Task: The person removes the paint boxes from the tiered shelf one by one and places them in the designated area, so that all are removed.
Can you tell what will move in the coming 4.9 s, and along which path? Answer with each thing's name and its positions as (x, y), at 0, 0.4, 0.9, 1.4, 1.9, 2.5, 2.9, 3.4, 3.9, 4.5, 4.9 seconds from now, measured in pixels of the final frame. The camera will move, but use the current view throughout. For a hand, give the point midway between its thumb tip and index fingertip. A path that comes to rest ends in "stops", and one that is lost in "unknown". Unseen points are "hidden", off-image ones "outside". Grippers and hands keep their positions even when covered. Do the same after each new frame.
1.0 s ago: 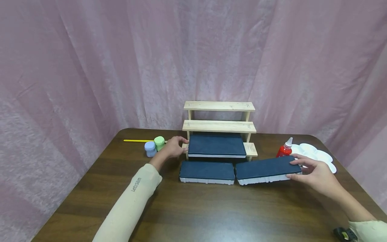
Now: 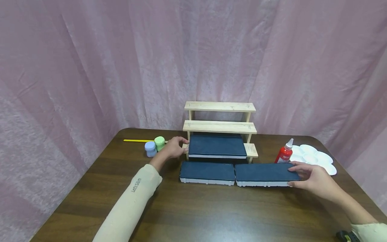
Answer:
right hand: (284, 176) (284, 178) (283, 179) (283, 180) (283, 180) (283, 178) (282, 176) (280, 172) (270, 171) (263, 167) (260, 164)

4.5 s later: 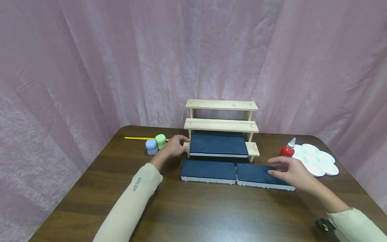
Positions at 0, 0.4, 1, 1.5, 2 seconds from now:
right hand: (265, 167) (262, 163) (255, 159) (251, 156) (245, 153)

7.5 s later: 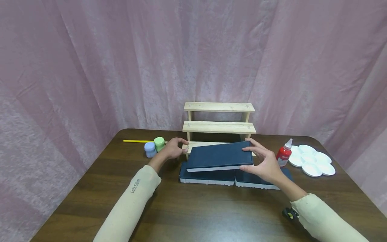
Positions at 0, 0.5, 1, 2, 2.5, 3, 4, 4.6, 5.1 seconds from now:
wide dark blue lidded paint box: (221, 157) (220, 161) (219, 167) (215, 179) (213, 184) (213, 188) (213, 195) (211, 197) (211, 201)
right hand: (240, 157) (239, 161) (239, 166) (234, 177) (233, 181) (231, 185) (232, 197) (231, 201) (231, 205)

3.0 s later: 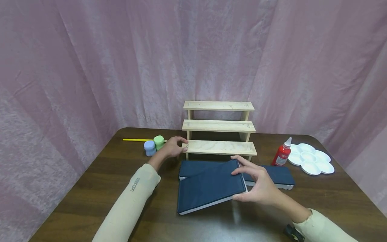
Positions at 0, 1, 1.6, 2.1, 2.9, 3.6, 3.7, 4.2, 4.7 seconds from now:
wide dark blue lidded paint box: (213, 187) (213, 194) (211, 196) (211, 199) (209, 200) (209, 198) stops
right hand: (230, 183) (231, 195) (231, 199) (231, 203) (228, 205) (233, 204) (232, 204) (232, 203) (231, 193)

